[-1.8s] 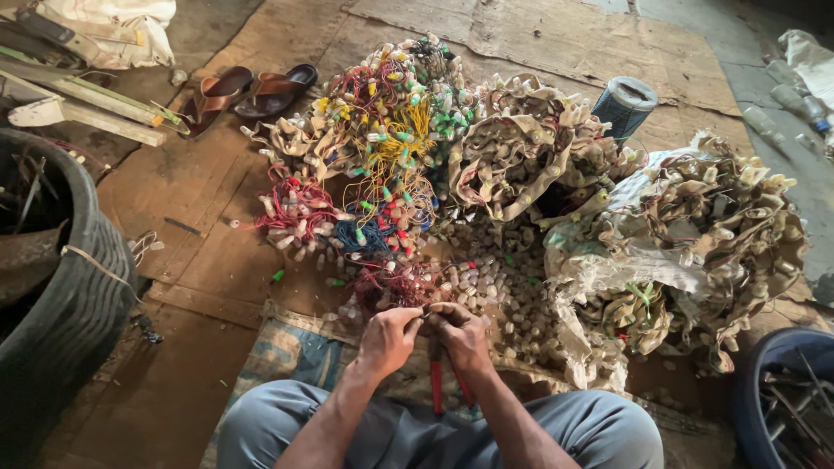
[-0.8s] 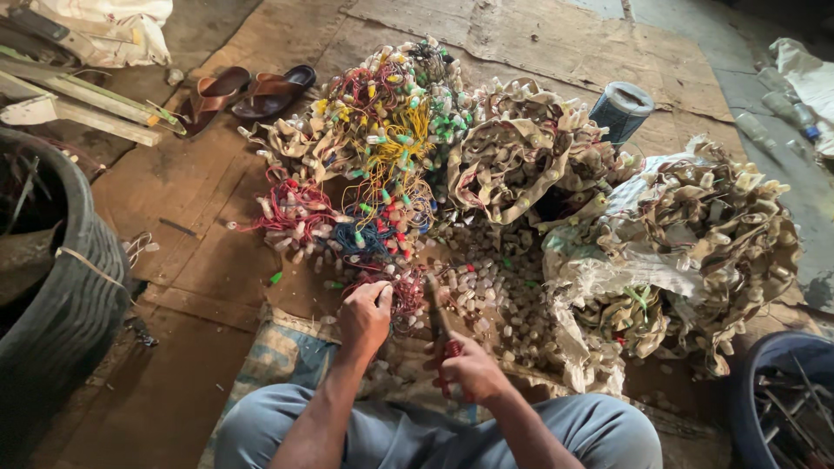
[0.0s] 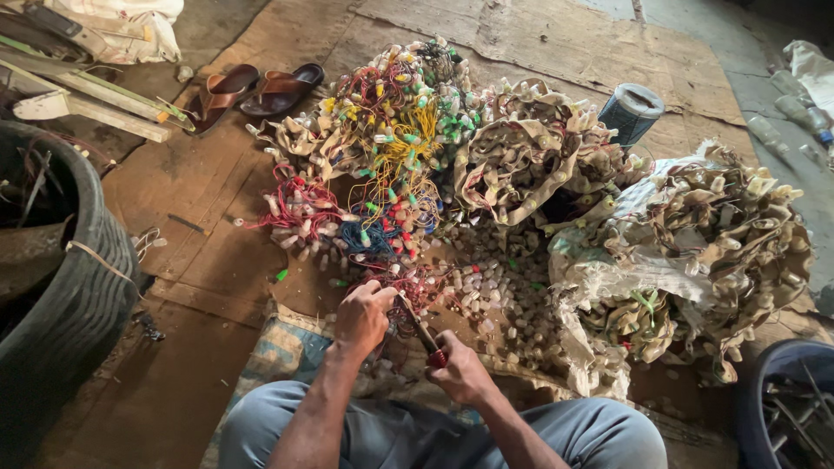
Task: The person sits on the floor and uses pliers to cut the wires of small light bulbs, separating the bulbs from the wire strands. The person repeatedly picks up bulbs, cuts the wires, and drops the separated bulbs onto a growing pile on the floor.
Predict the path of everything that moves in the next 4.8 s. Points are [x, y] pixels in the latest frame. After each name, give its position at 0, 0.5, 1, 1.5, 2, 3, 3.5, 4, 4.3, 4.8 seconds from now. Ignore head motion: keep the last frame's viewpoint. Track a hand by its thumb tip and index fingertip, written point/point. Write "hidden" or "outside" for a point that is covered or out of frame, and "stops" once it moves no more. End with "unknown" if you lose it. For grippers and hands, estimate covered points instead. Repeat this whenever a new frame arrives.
red-handled pliers: [426, 340] [436, 350] [446, 343] [443, 374] [443, 375] stops
tangled dark red wire strand with small bulbs: [399, 292] [397, 293] [392, 296] [389, 300] [368, 310] stops
left hand: [386, 303]/[393, 292] [387, 286]/[387, 281] [350, 278]/[353, 273] [357, 267]/[358, 261] [424, 328]/[429, 318] [423, 334]/[426, 304] [427, 332]/[424, 292] [422, 329]/[424, 319] [428, 325]/[427, 319] [403, 298]/[403, 297]
right hand: [431, 368]/[437, 351] [426, 338]/[427, 355] [437, 348]/[443, 356] [436, 367]/[453, 377] [442, 319]/[431, 327] [439, 323]/[431, 328] [464, 319]/[465, 301] [440, 321]/[433, 323] [444, 315]/[437, 318] [438, 381]/[445, 386]

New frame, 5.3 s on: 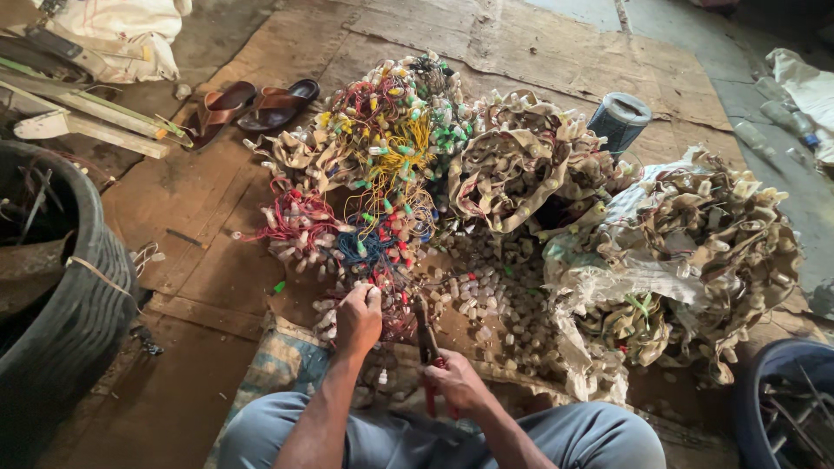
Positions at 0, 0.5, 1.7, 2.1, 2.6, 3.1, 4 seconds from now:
red-handled pliers: [430, 354] [421, 345] [419, 350] [422, 346] [451, 340] [435, 380] [435, 384]
left hand: [375, 287]/[375, 288] [382, 290]/[381, 290] [387, 306]/[384, 311] [389, 308]/[389, 306] [381, 289]/[383, 285] [355, 322]/[357, 322] [338, 279]/[336, 267]
right hand: [426, 369]/[423, 366] [436, 380]/[429, 367] [431, 382]/[430, 372] [421, 366]/[427, 367] [440, 337]/[446, 354] [435, 394]/[448, 404] [434, 368]/[442, 356]

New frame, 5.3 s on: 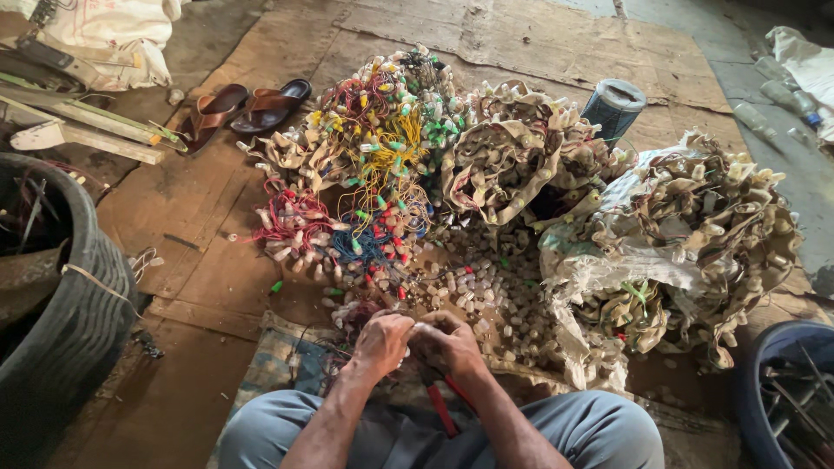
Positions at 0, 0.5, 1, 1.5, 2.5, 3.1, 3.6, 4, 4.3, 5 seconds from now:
red-handled pliers: [437, 387] [437, 387] [437, 387] [437, 387] [440, 359] [416, 341] [419, 339] [417, 336] [454, 326] [439, 373]
left hand: [410, 331]/[410, 329] [413, 324]/[408, 324] [408, 324]/[407, 318] [408, 328]/[405, 323] [381, 296]/[382, 293] [381, 292]/[383, 292] [385, 302]/[388, 295] [388, 300]/[388, 292] [382, 292]/[382, 290] [341, 297]/[339, 297]
right hand: [424, 325]/[421, 323] [445, 320]/[448, 304] [427, 320]/[421, 322] [438, 315]/[434, 317] [436, 373]/[441, 375] [419, 367]/[422, 364] [418, 363]/[428, 366] [415, 355]/[422, 357] [445, 324]/[442, 338] [435, 387]/[448, 390]

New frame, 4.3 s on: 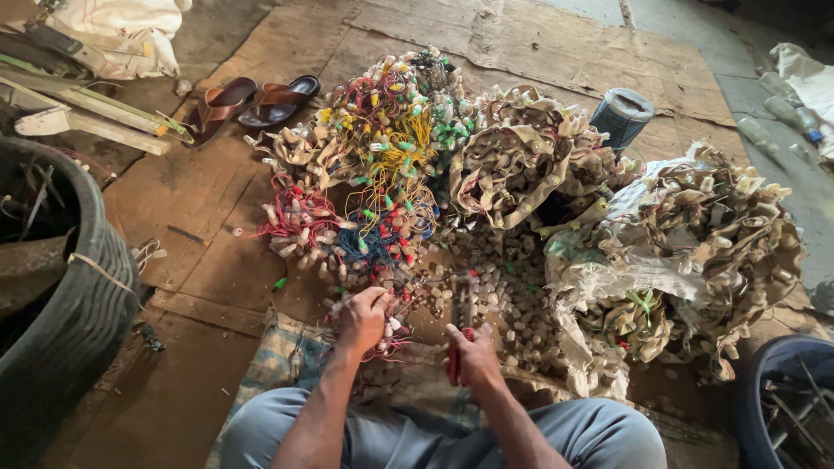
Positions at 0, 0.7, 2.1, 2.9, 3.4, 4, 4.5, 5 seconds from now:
red-handled pliers: [460, 332] [443, 378] stops
tangled dark red wire strand with small bulbs: [375, 327] [379, 327] [372, 283] [402, 319] [403, 318] [397, 323] stops
left hand: [388, 295]/[387, 293] [345, 299]/[343, 299] [351, 305]/[347, 266] [376, 318]/[384, 293] [425, 330]/[424, 312] [415, 322]/[418, 318] stops
right hand: [450, 330]/[446, 344] [439, 393]/[450, 395] [443, 326]/[447, 311] [438, 324]/[438, 314] [439, 312]/[431, 319] [437, 316]/[433, 308] [441, 327]/[437, 311] [434, 322]/[430, 310]

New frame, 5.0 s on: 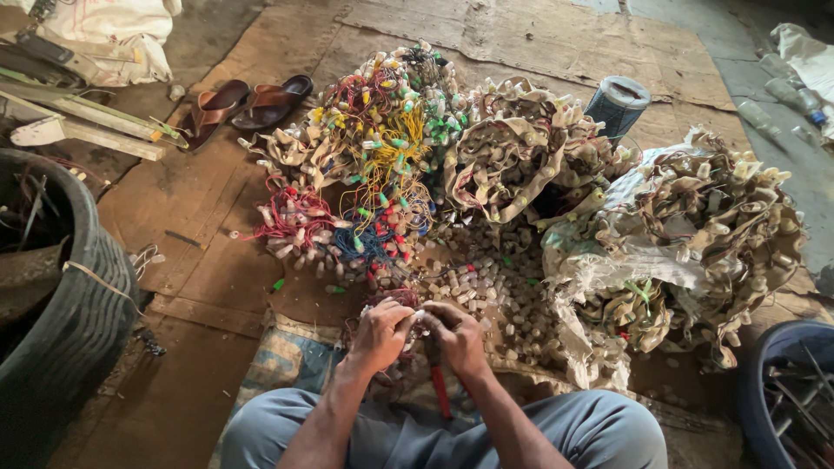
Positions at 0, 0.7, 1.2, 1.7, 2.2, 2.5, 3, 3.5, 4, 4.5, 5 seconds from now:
red-handled pliers: [439, 373] [439, 373] [435, 371] [459, 313] [412, 334] [414, 333] [413, 329] [439, 309] [437, 316] [427, 328] [427, 333]
left hand: [412, 317]/[412, 312] [417, 317]/[416, 312] [375, 288]/[373, 285] [367, 281]/[367, 277] [377, 288]/[376, 283] [381, 296]/[381, 286] [381, 290]/[381, 285] [372, 295]/[373, 292] [383, 315]/[391, 303] [381, 302]/[380, 288] [383, 301]/[381, 292]
right hand: [430, 320]/[425, 307] [434, 315]/[430, 305] [449, 376]/[451, 373] [463, 352]/[453, 325] [433, 368]/[423, 351] [432, 367]/[423, 351] [411, 349]/[412, 359] [435, 327]/[433, 327] [433, 332]/[429, 331] [431, 356]/[426, 332] [432, 357]/[429, 330]

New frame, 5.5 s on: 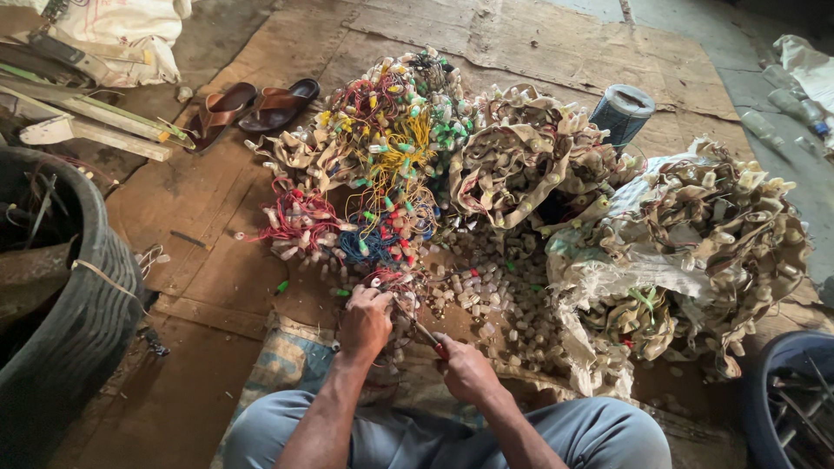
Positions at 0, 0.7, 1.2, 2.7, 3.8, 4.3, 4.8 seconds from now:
red-handled pliers: [429, 337] [420, 333] [425, 332] [433, 351] [452, 347] [462, 332] [455, 384]
tangled dark red wire strand with small bulbs: [387, 310] [387, 308] [385, 304] [394, 299] [398, 298] stops
left hand: [389, 309]/[390, 295] [387, 299]/[384, 292] [394, 300]/[392, 297] [398, 305]/[397, 299] [399, 302]/[398, 300] [395, 316]/[409, 295] [401, 302]/[399, 298]
right hand: [437, 364]/[434, 337] [426, 361]/[418, 339] [426, 355]/[424, 352] [436, 376]/[444, 374] [441, 351]/[443, 370] [456, 342]/[455, 349] [442, 345]/[447, 339]

